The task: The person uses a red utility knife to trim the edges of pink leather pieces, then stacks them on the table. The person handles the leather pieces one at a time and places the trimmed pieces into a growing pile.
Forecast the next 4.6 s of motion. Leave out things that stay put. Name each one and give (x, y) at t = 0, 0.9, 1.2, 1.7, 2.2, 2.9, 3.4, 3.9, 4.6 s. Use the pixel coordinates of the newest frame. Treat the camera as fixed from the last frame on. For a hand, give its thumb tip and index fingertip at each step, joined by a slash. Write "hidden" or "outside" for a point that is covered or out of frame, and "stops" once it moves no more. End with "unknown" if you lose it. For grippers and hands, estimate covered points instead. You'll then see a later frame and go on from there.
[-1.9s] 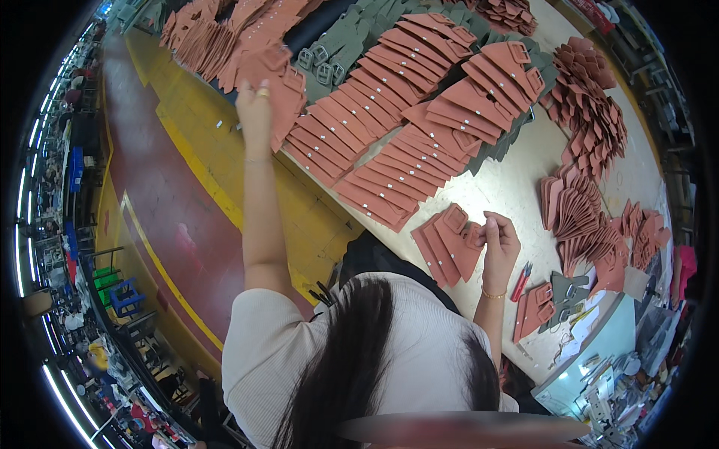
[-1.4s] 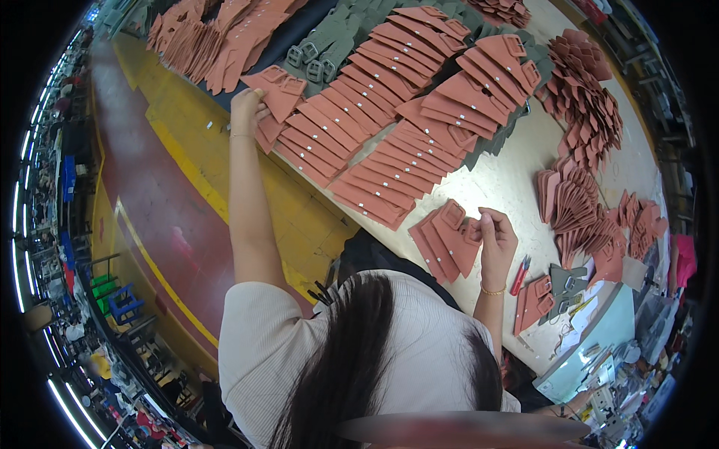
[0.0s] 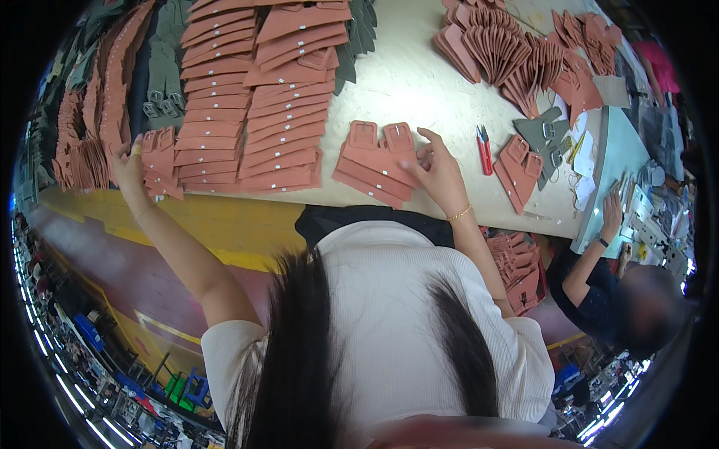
left hand: (140, 137)/(128, 145) (255, 34)/outside (271, 37)/outside (265, 60)/(271, 22) (260, 78)/(266, 34) (259, 82)/(264, 37) (257, 85)/(262, 40) (258, 89)/(260, 44) (251, 88)/(242, 48)
right hand: (405, 165)/(420, 133) (409, 157)/(409, 148) (410, 152)/(409, 147) (411, 149)/(410, 144) stops

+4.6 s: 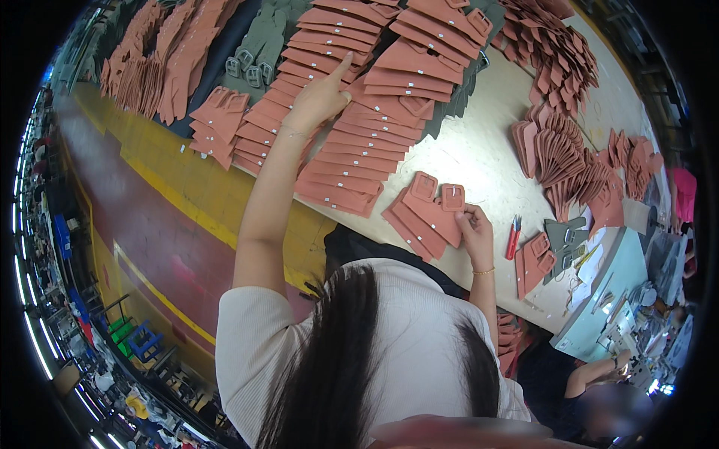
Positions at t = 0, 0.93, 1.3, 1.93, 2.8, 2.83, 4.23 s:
pink leather buckle piece: (435, 209) (435, 209) (435, 209) (435, 209) (435, 209) (435, 209) (347, 134)
pink leather buckle piece: hidden (270, 117) (270, 117) (270, 117) (278, 117) (279, 115) (335, 140)
left hand: (340, 97)/(347, 55) (326, 110)/(328, 75) (328, 120)/(316, 91) (313, 150)/(298, 123) (276, 119)/(276, 124) (275, 117)/(276, 121) (327, 135)/(319, 125)
right hand: (457, 213)/(457, 207) (460, 211)/(459, 206) (460, 212)/(460, 207) (461, 212)/(461, 207) (462, 210)/(463, 205) (462, 211)/(463, 206) (406, 179)/(410, 166)

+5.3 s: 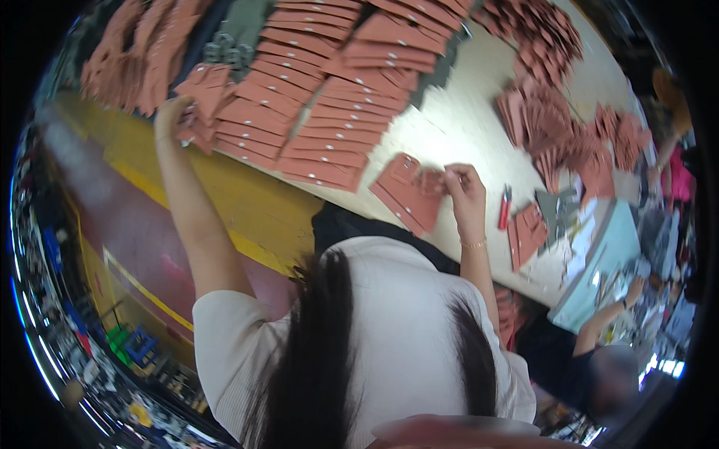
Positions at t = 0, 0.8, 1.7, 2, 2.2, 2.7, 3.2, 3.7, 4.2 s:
pink leather buckle piece: (411, 191) (408, 192) (397, 195) (395, 189) (394, 189) (393, 190) (396, 190) stops
left hand: (190, 95)/(191, 102) (221, 60)/(216, 67) (295, 52)/(292, 47) (330, 49)/(337, 39) (349, 53)/(360, 35) (383, 45)/outside (358, 18)/outside (356, 17)/outside (342, 47)/(333, 11)
right hand: (448, 173)/(446, 170) (426, 205)/(433, 190) (418, 194)/(415, 185) (420, 192)/(415, 187) (420, 191)/(415, 187) (420, 190)/(415, 188) (423, 189)/(418, 189) (425, 189)/(422, 189) (428, 187)/(424, 189)

